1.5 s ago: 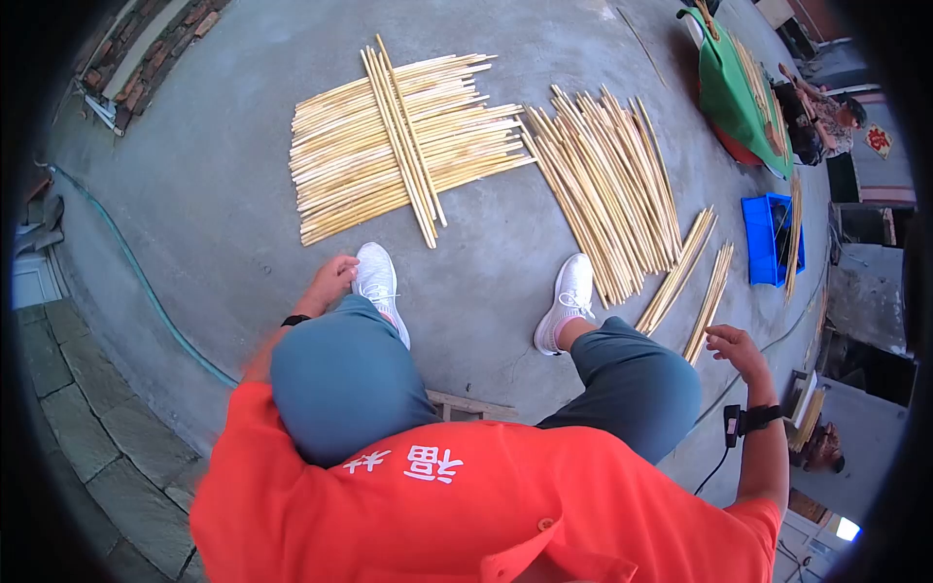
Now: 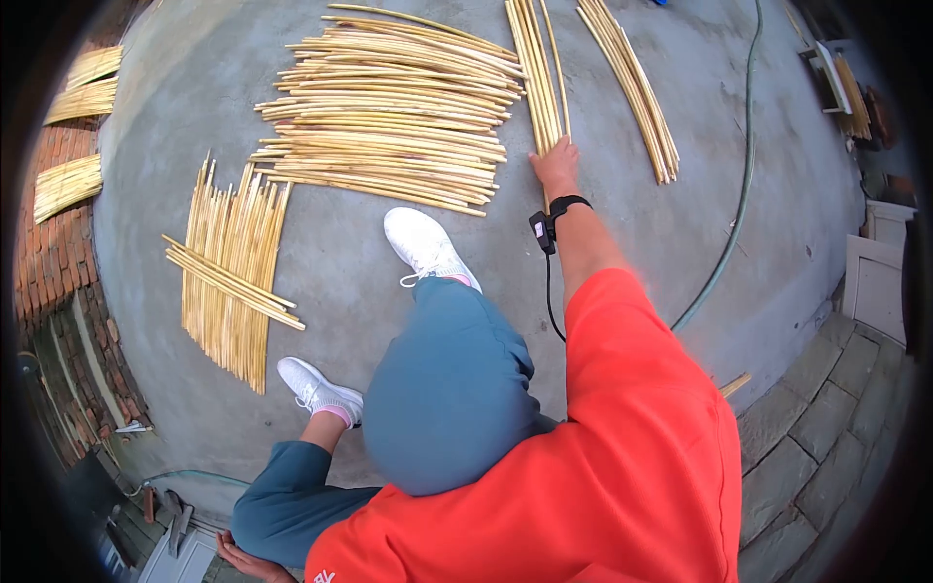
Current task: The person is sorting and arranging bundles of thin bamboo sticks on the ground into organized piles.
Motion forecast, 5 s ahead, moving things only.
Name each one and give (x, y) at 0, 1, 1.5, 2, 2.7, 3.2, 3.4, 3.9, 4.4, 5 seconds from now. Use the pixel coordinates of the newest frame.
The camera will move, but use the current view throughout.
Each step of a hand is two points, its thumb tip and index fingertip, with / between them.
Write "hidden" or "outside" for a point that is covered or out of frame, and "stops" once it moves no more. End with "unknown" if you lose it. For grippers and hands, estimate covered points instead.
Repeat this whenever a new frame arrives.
bundle of bamboo sticks: (538, 76) (570, 108) outside (156, 516) (179, 346) (238, 303) (237, 308) (231, 314) (231, 306) (233, 298)
left hand: (224, 543)/(214, 531) (228, 546)/(218, 534) (215, 530)/(195, 517) outside/(137, 554) (177, 370)/(184, 351) (273, 361)/(256, 346) (270, 361)/(255, 348) (253, 341)/(230, 330) (250, 328)/(227, 317) (236, 323)/(213, 316)
right hand: (535, 151)/(569, 135) (557, 180)/(557, 183) (547, 105)/(550, 98) outside (231, 385)/(223, 364) (287, 339)/(286, 322) (276, 345)/(280, 328) (272, 332)/(273, 321) (274, 331)/(254, 310) (241, 280)/(223, 262)

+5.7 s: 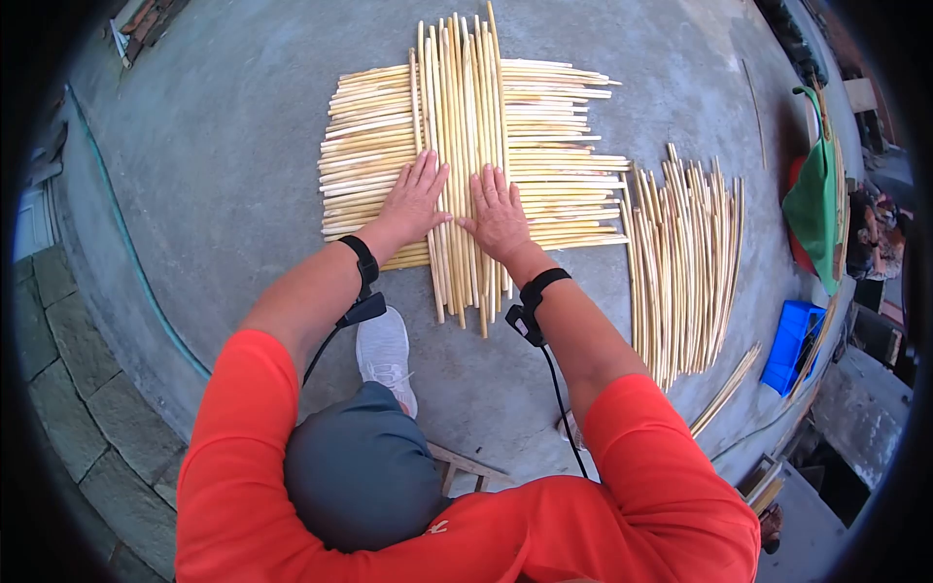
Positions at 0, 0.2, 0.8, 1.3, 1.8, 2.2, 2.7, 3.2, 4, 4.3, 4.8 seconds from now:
single bamboo stick: hidden hidden (470, 185) (453, 184) (652, 259) (656, 294) stops
single bamboo stick: hidden hidden hidden hidden hidden hidden (427, 176) (423, 178) (638, 257) (599, 242) (599, 242)
single bamboo stick: hidden hidden hidden hidden hidden hidden (418, 184) (417, 186) (419, 185) (415, 191) (438, 185)
right hand: (459, 214)/(476, 171) (457, 212)/(472, 169) (481, 188)/(486, 190) (468, 185)/(477, 188) (653, 258)/(658, 264) (565, 231)/(586, 203) (439, 231)/(438, 203) (430, 206)/(441, 204) (645, 278)/(650, 282) (503, 257)/(507, 251) (450, 265)/(463, 263)

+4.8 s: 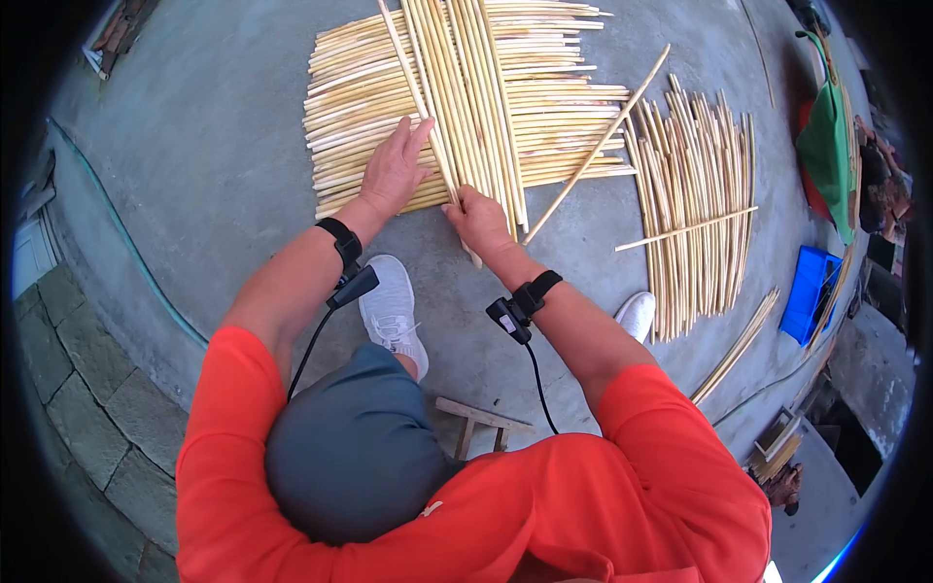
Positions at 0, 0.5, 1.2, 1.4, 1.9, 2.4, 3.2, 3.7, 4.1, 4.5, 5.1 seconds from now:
single bamboo stick: (688, 227) (688, 227) (703, 137) (698, 128) (691, 123) (709, 128) (732, 189) (709, 222) hidden hidden hidden
single bamboo stick: (601, 146) (601, 146) (656, 144) (676, 157) (691, 105) (710, 122) (740, 203) hidden hidden hidden hidden
single bamboo stick: (427, 124) (683, 156) (676, 128) (677, 126) (695, 127) (710, 122) (734, 189) hidden hidden hidden hidden
left hand: (426, 169)/(428, 121) (441, 188)/(445, 138) (442, 184)/(447, 134) (437, 183)/(444, 134) (434, 184)/(444, 133) (432, 186)/(444, 136) (420, 186)/(433, 137) (409, 202)/(423, 155) (432, 180)/(432, 131) (448, 169)/(448, 118) unknown
right hand: (447, 204)/(461, 202) (618, 183)/(644, 174) (599, 167)/(606, 156) (616, 168)/(631, 170) (626, 117)/(658, 134) (677, 154)/(682, 163) (749, 275)/(755, 278) (722, 279)/(738, 267) (536, 176)/(550, 133) (466, 160)/(499, 118) (461, 161)/(488, 116)

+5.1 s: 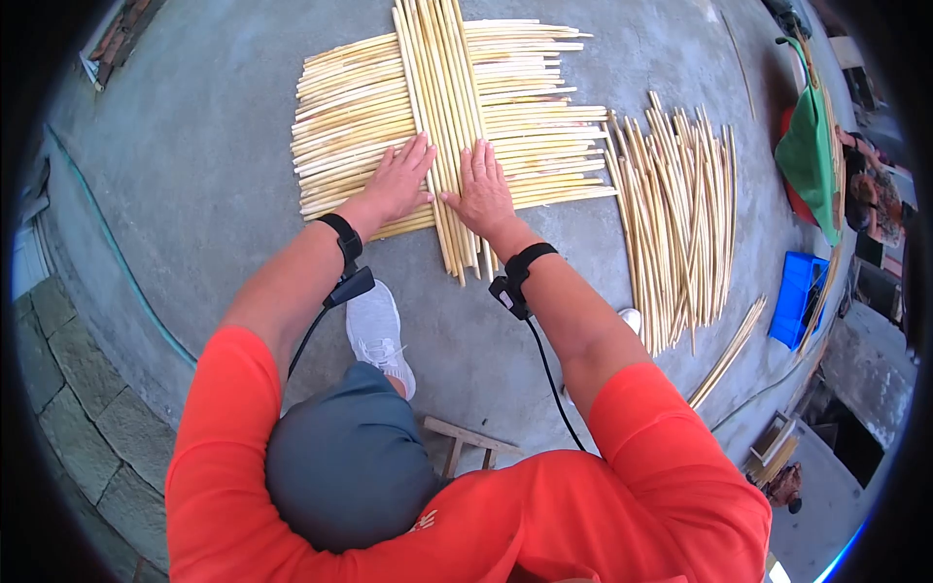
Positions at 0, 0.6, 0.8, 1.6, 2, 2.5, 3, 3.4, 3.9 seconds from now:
bundle of bamboo sticks: (449, 128) (451, 136) (451, 136) (452, 142) (449, 124) (447, 125) (461, 162) stops
right hand: (443, 185)/(469, 141) (442, 197)/(462, 153) (442, 202)/(461, 156) (483, 203)/(497, 167) (481, 201)/(497, 163) (477, 196)/(490, 160) (502, 179)/(508, 152) (500, 189)/(505, 162) (496, 242)/(510, 240)

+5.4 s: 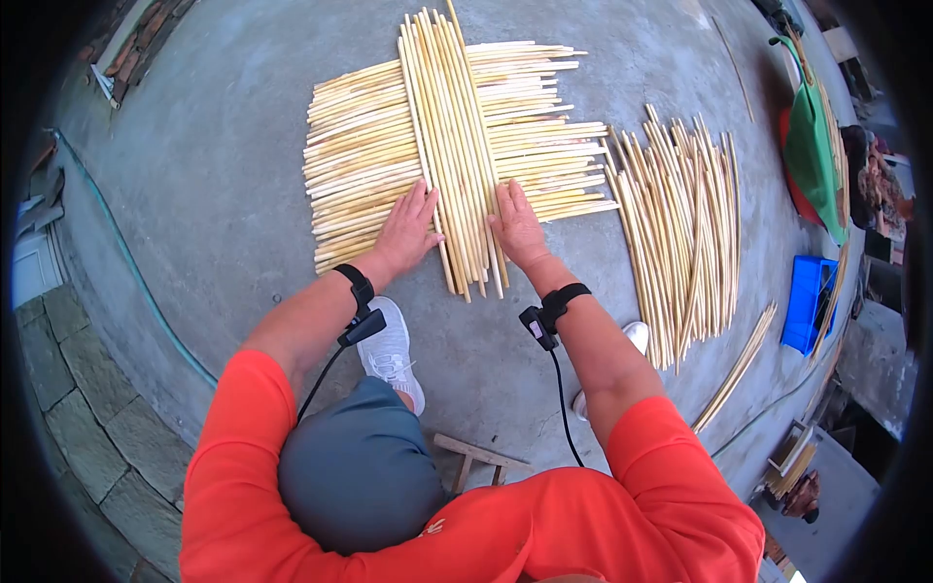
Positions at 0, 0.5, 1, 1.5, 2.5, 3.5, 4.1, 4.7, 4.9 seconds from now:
right hand: (491, 214)/(503, 182) (489, 211)/(497, 180) (490, 212)/(498, 181) (495, 209)/(508, 177) (537, 262)/(561, 237) (756, 450)/(752, 438) (637, 496)/(644, 483) (656, 378)/(679, 355) (659, 338)/(685, 313)

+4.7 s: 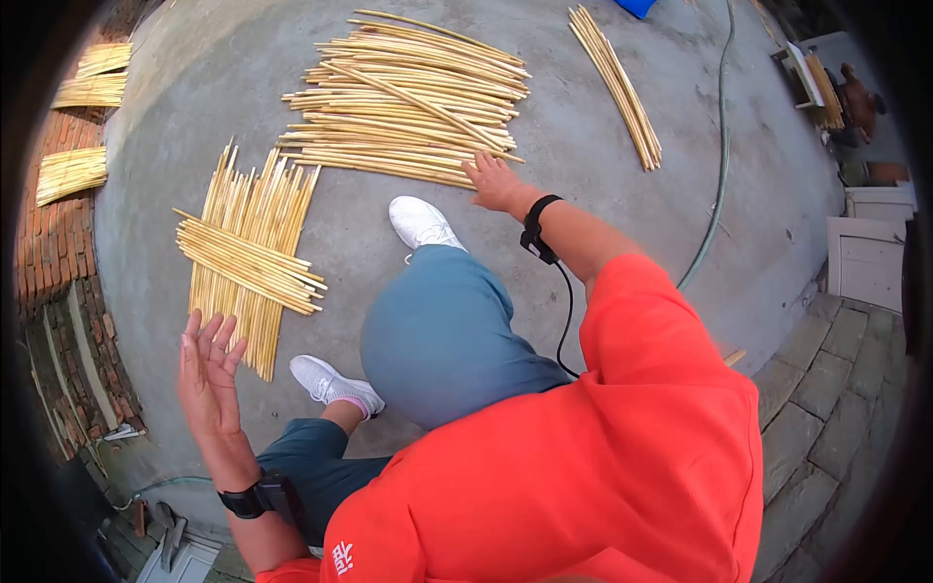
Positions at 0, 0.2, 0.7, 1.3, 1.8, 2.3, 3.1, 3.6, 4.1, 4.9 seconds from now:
small bunch of bamboo sticks: hidden hidden hidden hidden hidden (402, 164) (386, 141) (323, 167) (305, 189) (229, 241)
left hand: (182, 333)/(199, 308) (221, 295)/(238, 287) (230, 267)/(249, 264) (243, 268)/(261, 265) (253, 273)/(269, 271) (258, 271)/(271, 269) (258, 274)/(270, 268) (329, 154)/(340, 155) (301, 175)/(309, 178) (255, 234)/(261, 234)
right hand: (473, 197)/(464, 161) (441, 174)/(430, 137) (453, 174)/(440, 151) (443, 184)/(435, 170) (439, 165)/(434, 163) (432, 171)/(431, 169) (408, 149)/(408, 165) (366, 173)/(369, 188) (403, 187)/(409, 200) (425, 157)/(422, 164)

